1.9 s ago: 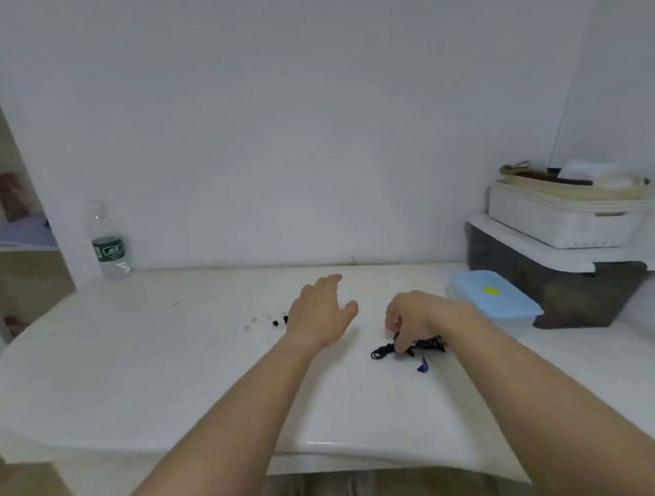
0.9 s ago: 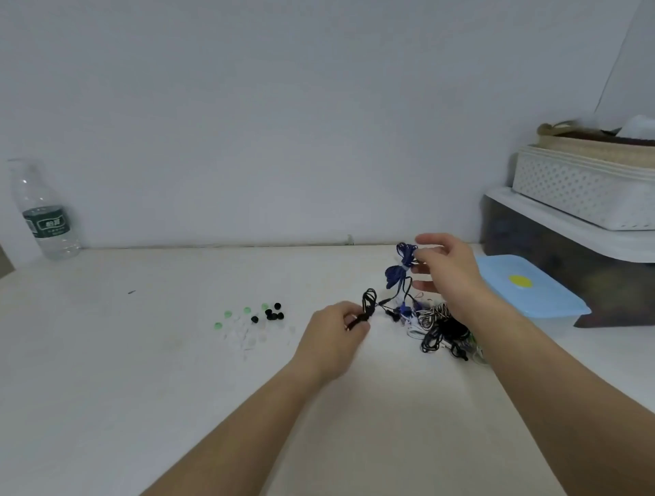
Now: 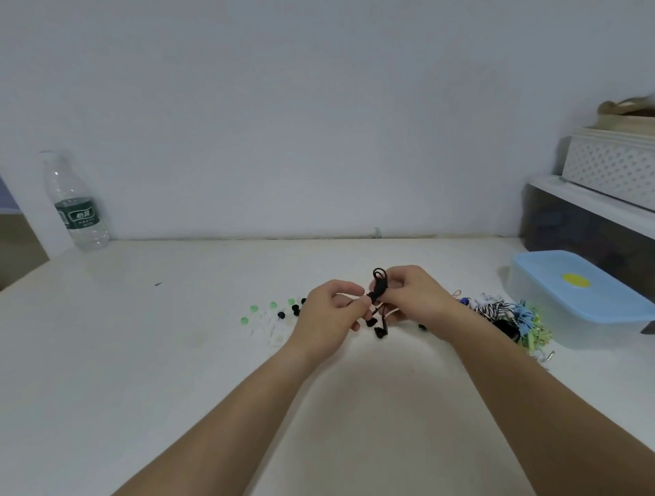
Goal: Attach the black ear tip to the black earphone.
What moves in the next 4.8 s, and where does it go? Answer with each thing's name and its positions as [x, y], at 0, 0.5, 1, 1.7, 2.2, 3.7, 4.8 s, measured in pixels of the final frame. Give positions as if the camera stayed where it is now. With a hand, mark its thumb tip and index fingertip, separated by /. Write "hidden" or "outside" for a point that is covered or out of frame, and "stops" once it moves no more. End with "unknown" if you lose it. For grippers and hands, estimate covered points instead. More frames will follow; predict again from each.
black earphones: [379, 292] [374, 290] [382, 325] [373, 318] [377, 324] [373, 315] [373, 317]
left hand: [365, 298]/[365, 294] [359, 289]/[362, 290] [377, 310]/[372, 294] [346, 279]/[347, 285] [307, 294]/[308, 301] [342, 288]/[343, 277] [341, 288]/[345, 279]
right hand: [373, 294]/[370, 294] [378, 321]/[394, 327] [367, 291]/[369, 308] [353, 283]/[341, 276] [353, 278]/[349, 274] stops

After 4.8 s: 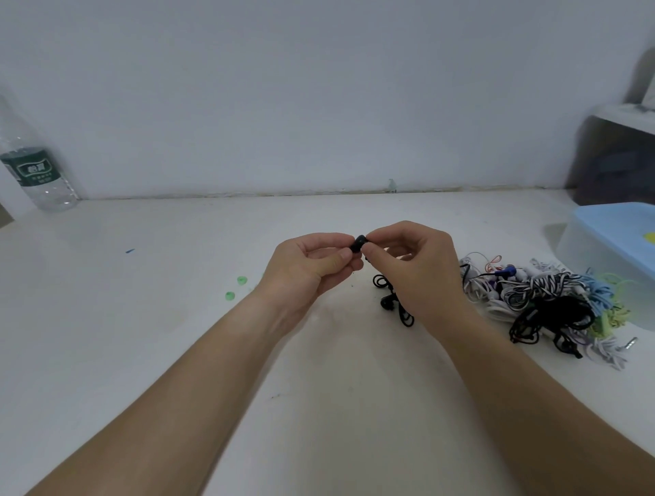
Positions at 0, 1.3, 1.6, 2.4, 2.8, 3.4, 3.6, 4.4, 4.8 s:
left hand: [349, 255]/[354, 243] [351, 252]/[356, 240] [349, 254]/[355, 243] [348, 249]/[356, 237] [348, 249]/[355, 237] [349, 252]/[356, 240] [349, 250]/[355, 240] [355, 247]/[357, 241] [360, 268]/[367, 260]
right hand: [367, 245]/[366, 240] [370, 246]/[369, 239] [368, 246]/[367, 240] [369, 243]/[369, 236] [369, 243]/[368, 236] [368, 246]/[366, 240] [369, 246]/[368, 239] [372, 285]/[372, 278] [380, 287]/[377, 281]

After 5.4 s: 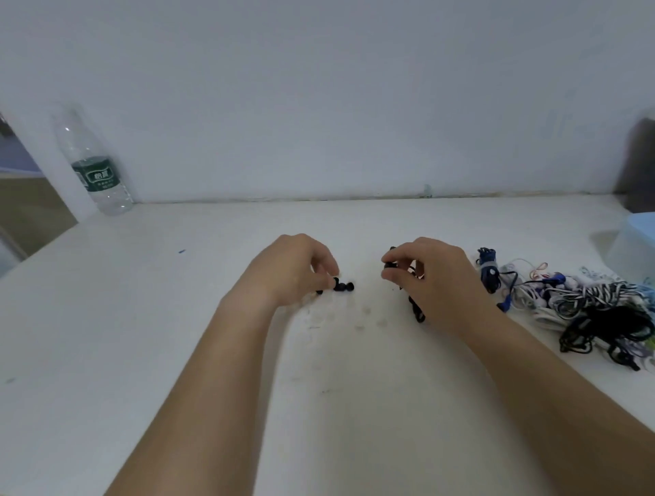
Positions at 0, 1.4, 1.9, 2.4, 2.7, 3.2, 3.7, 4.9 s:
left hand: [332, 278]/[338, 274] [388, 250]/[396, 249] [391, 257]/[400, 256] [392, 266]/[399, 255] [394, 262]/[401, 252] [396, 259]/[406, 248] [395, 261]/[405, 250] [394, 260]/[400, 248]
right hand: [384, 269]/[382, 263] [409, 261]/[402, 252] [413, 256]/[404, 250] [412, 257]/[403, 250] [415, 255]/[405, 248] [415, 253]/[407, 246] stops

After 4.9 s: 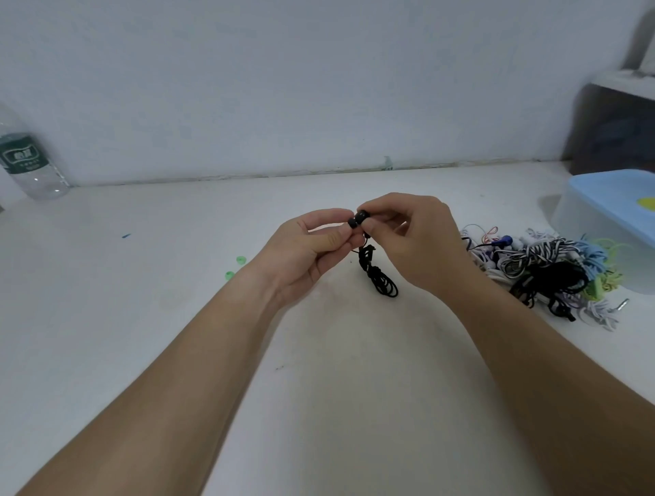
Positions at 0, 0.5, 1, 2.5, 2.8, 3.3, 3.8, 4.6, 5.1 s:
black earphones: [375, 271] [374, 272] [372, 270] [364, 272] [361, 274] [361, 279] [362, 279] [361, 279] [363, 272]
black ear tip: [353, 222] [353, 218] [352, 219] [353, 213] [353, 215] [354, 218] [355, 218] [356, 220] [365, 213]
left hand: [348, 231]/[354, 218] [345, 225]/[356, 218] [345, 225]/[349, 215] [350, 218]/[352, 212] [347, 220]/[350, 213] [349, 222]/[351, 217] [350, 222]/[355, 216] [350, 223]/[353, 217] [358, 218]/[359, 210]
right hand: [365, 219]/[356, 217] [365, 219]/[361, 211] [362, 221]/[355, 212] [367, 219]/[359, 216] [366, 220]/[359, 215] [368, 223]/[361, 218] [368, 222]/[361, 216] [368, 224]/[360, 218] [374, 222]/[371, 208]

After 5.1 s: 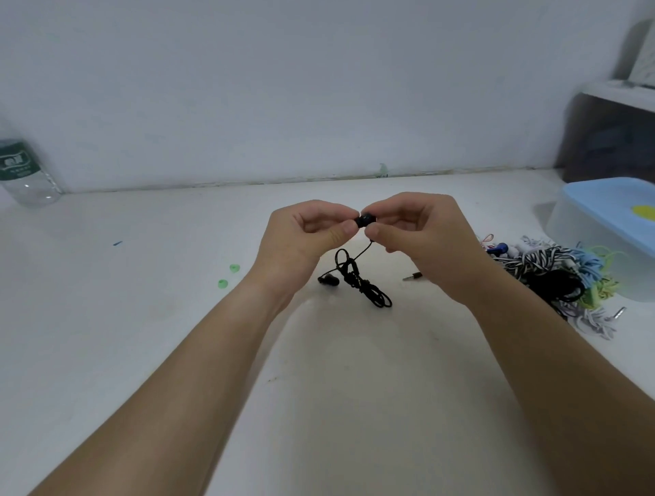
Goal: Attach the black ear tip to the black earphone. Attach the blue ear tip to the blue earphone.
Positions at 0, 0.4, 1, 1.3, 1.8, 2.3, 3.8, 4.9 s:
black earphones: [358, 280] [386, 269] [387, 271] [391, 276] [401, 276] [398, 276] hidden [343, 273]
blue earphones: hidden hidden hidden hidden [453, 248] [446, 244] [412, 290] [396, 297]
black ear tip: [359, 221] [384, 220] [366, 246] [358, 258] [345, 277] stops
left hand: [352, 226]/[354, 217] [358, 260]/[352, 247] [347, 263]/[358, 249] [380, 273]/[381, 252] [396, 276]/[393, 270] [373, 246]/[380, 252] [350, 291]/[367, 278] [300, 264]/[304, 257]
right hand: [369, 229]/[366, 215] [391, 225]/[390, 216] [387, 238]/[378, 233] [404, 255]/[384, 256] [486, 207]/[463, 206] [439, 229]/[445, 216] [433, 272]/[421, 267] [347, 233]/[333, 234]

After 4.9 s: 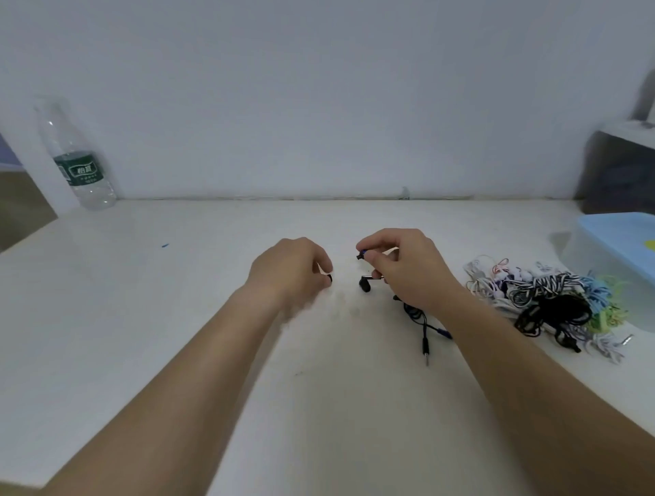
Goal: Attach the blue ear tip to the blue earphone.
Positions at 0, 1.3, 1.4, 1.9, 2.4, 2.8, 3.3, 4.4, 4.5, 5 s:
blue earphones: [413, 310] [416, 315] [417, 319] [415, 320] stops
black ear tip: [330, 277] [337, 272] [335, 280] [354, 263] [362, 268] [362, 265] hidden [338, 288] [338, 288] hidden
left hand: [326, 275]/[330, 269] [330, 275]/[339, 268] [326, 279]/[342, 278] [348, 274]/[352, 261] [358, 276]/[357, 263] [354, 273]/[357, 260] [329, 277]/[343, 277] [342, 270]/[339, 268] [345, 277]/[345, 270] [351, 280]/[351, 266]
right hand: [371, 249]/[358, 249] [389, 259]/[377, 253] [385, 264]/[373, 260] [376, 264]/[367, 259] [375, 266]/[367, 261] [374, 266]/[368, 261] [374, 277]/[367, 274] [377, 268]/[367, 267] [375, 267]/[368, 263] [369, 274]/[362, 266]

